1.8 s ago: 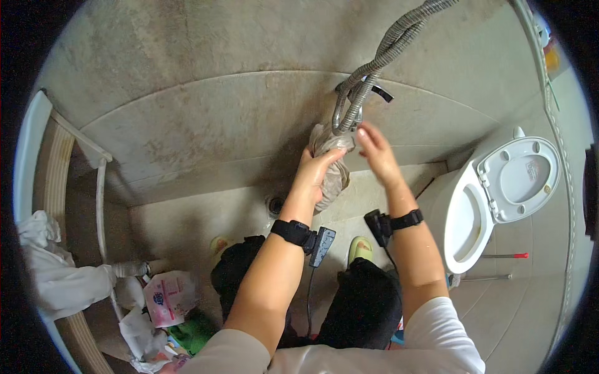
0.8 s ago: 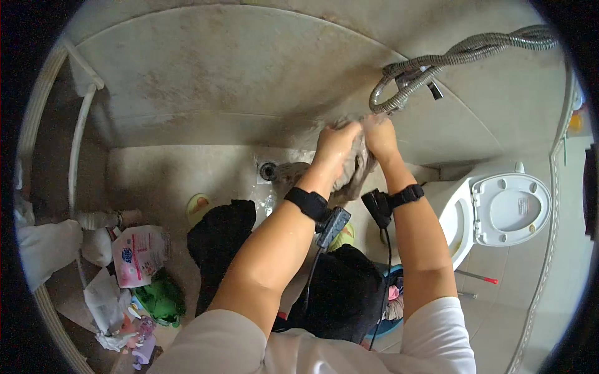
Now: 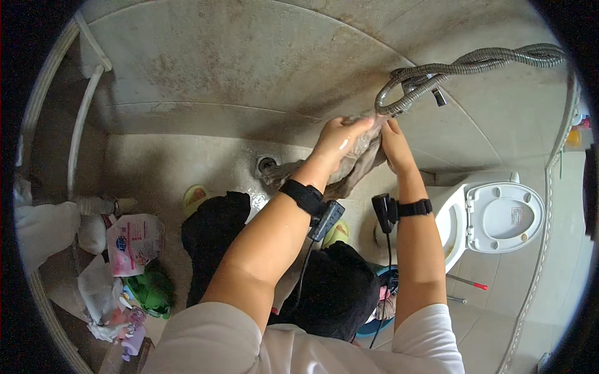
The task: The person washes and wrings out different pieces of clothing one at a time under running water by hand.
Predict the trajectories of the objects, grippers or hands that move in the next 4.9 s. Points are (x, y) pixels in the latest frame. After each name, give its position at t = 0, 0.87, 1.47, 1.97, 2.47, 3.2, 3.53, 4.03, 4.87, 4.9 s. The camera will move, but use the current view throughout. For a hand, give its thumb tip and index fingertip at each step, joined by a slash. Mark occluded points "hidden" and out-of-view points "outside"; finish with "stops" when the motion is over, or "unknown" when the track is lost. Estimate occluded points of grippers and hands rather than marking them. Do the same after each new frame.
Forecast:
beige garment: (360, 157) (342, 145) (353, 158) (354, 163) (355, 156) (352, 160) (352, 145) (344, 154) (324, 132) (330, 131)
left hand: (373, 118)/(371, 127) (336, 98)/(355, 113) (355, 125)/(357, 129) (359, 126)/(360, 132) (372, 105)/(361, 101) (338, 121)/(344, 123) (361, 161)/(366, 150) (337, 111)/(312, 113) (334, 107)/(354, 121) (337, 110)/(354, 120)
right hand: (381, 116)/(376, 114) (357, 145)/(359, 125) (370, 127)/(368, 115) (368, 117)/(370, 119) (354, 147)/(358, 122) (356, 177)/(361, 147) (393, 136)/(362, 134) (368, 157)/(362, 135) (316, 138)/(332, 123) (325, 133)/(339, 119)

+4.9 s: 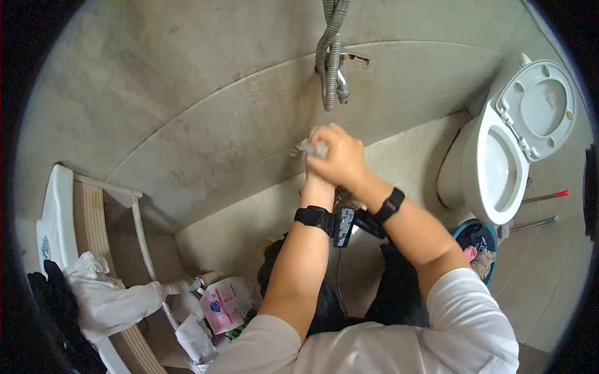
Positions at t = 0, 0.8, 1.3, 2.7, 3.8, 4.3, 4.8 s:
beige garment: (316, 150) (337, 159) (343, 159) (335, 164) (339, 163) (350, 161) (343, 155)
left hand: (313, 129)/(332, 127) (331, 125)/(341, 123) (328, 126)/(320, 120) (315, 114)/(317, 111) (319, 120)/(318, 120) (334, 129)/(320, 126) (315, 118)/(322, 118)
right hand: (309, 155)/(314, 138) (328, 125)/(337, 118) (363, 134)/(374, 122) (350, 142)/(351, 127) (345, 132)/(354, 130) (362, 111)/(357, 120) (351, 106)/(347, 114)

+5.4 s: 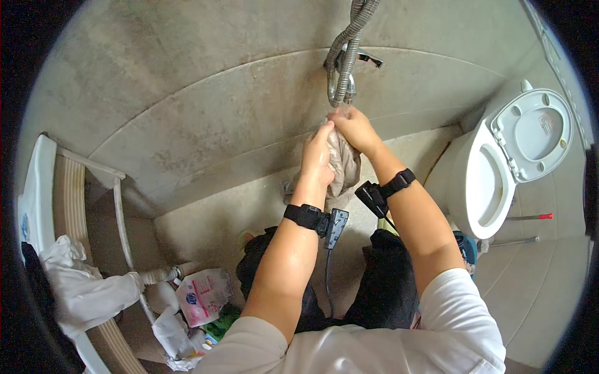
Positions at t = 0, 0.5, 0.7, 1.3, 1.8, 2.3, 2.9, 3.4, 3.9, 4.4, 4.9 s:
beige garment: (342, 161) (331, 180) (341, 164) (324, 156) (342, 158) (331, 168) (340, 151) (331, 148) (330, 143) (299, 185) (328, 158)
left hand: (318, 120)/(329, 121) (312, 119)/(329, 119) (329, 119)/(336, 123) (304, 114)/(317, 115) (331, 117)/(341, 120) (300, 121)/(315, 125) (311, 114)/(333, 113) (298, 122)/(310, 121) (318, 116)/(316, 112) (308, 129)/(320, 123) (306, 123)/(314, 123)
right hand: (325, 114)/(328, 116) (312, 125)/(323, 125) (335, 110)/(340, 113) (322, 117)/(324, 112) (333, 108)/(332, 111) (307, 134)/(320, 129) (328, 110)/(338, 104) (341, 111)/(336, 102) (338, 127)/(339, 114) (300, 140)/(311, 131) (323, 130)/(315, 120)

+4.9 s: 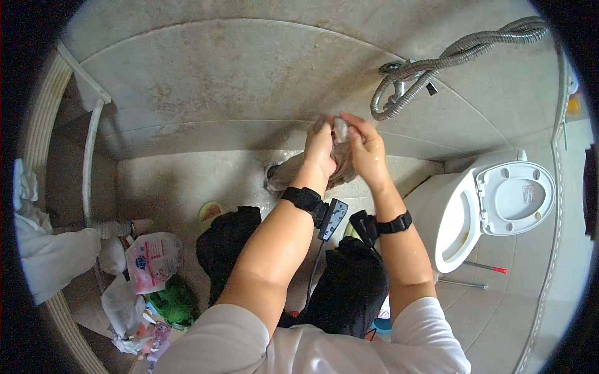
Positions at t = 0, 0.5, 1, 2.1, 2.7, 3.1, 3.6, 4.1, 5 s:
beige garment: (341, 154) (352, 154) (364, 147) (346, 151) (367, 171) (369, 182) (388, 156) (325, 147) (345, 178)
left hand: (331, 112)/(336, 116) (343, 108)/(351, 118) (360, 116)/(354, 110) (334, 115)/(350, 123) (376, 145)/(364, 132) (381, 163)/(361, 114) (359, 158)/(354, 133) (326, 113)/(346, 120) (339, 116)/(348, 119)
right hand: (350, 127)/(345, 113) (359, 111)/(359, 107) (380, 114)/(370, 111) (342, 153)/(351, 135) (378, 141)/(385, 124) (363, 170)/(369, 152) (417, 141)/(415, 129) (323, 150)/(329, 126) (338, 122)/(345, 122)

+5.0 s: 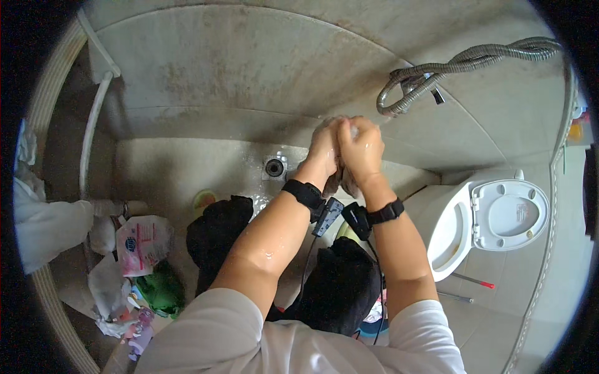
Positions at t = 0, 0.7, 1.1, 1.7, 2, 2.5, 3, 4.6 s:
beige garment: (342, 178) (350, 171) (359, 161) (340, 158) (347, 150) (338, 145) (339, 150) (351, 146)
left hand: (341, 115)/(350, 120) (373, 139)/(348, 109) (345, 158)/(341, 132) (361, 146)/(363, 134) (357, 150)/(346, 105) (337, 123)/(347, 119) (337, 106)/(349, 114) (354, 128)/(351, 115)
right hand: (340, 121)/(347, 122) (356, 154)/(363, 137) (390, 138)/(389, 130) (350, 156)/(366, 128) (359, 137)/(364, 126) (351, 141)/(367, 119) (365, 139)/(372, 117) (375, 128)/(381, 118)

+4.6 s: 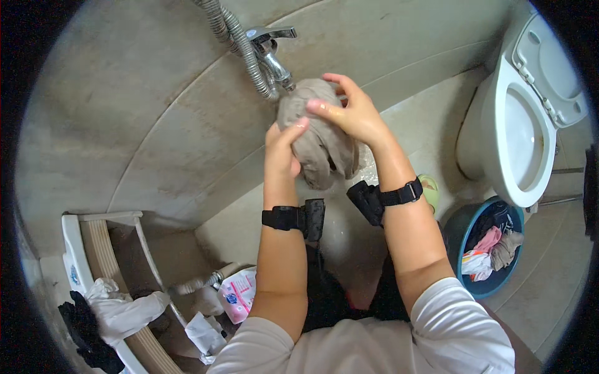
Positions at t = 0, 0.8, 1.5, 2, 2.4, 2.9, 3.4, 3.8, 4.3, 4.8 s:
beige garment: (318, 133) (316, 135) (323, 139) (322, 131) (300, 131) (333, 156) (351, 151) (321, 147) (307, 133) (332, 133)
left hand: (303, 117)/(301, 104) (272, 107)/(296, 97) (281, 100)/(293, 94) (285, 111)/(296, 99) (277, 108)/(298, 99) (313, 108)/(321, 110) (276, 113)/(293, 107) (300, 106)/(315, 106) (274, 99)/(294, 99) (302, 116)/(306, 107)
right hand: (311, 104)/(329, 80) (325, 110)/(326, 88) (307, 105)/(334, 88) (327, 90)/(335, 79) (290, 137)/(290, 123) (322, 97)/(326, 102) (281, 137)/(281, 126) (315, 97)/(321, 105) (292, 147)/(306, 107) (323, 90)/(326, 86)

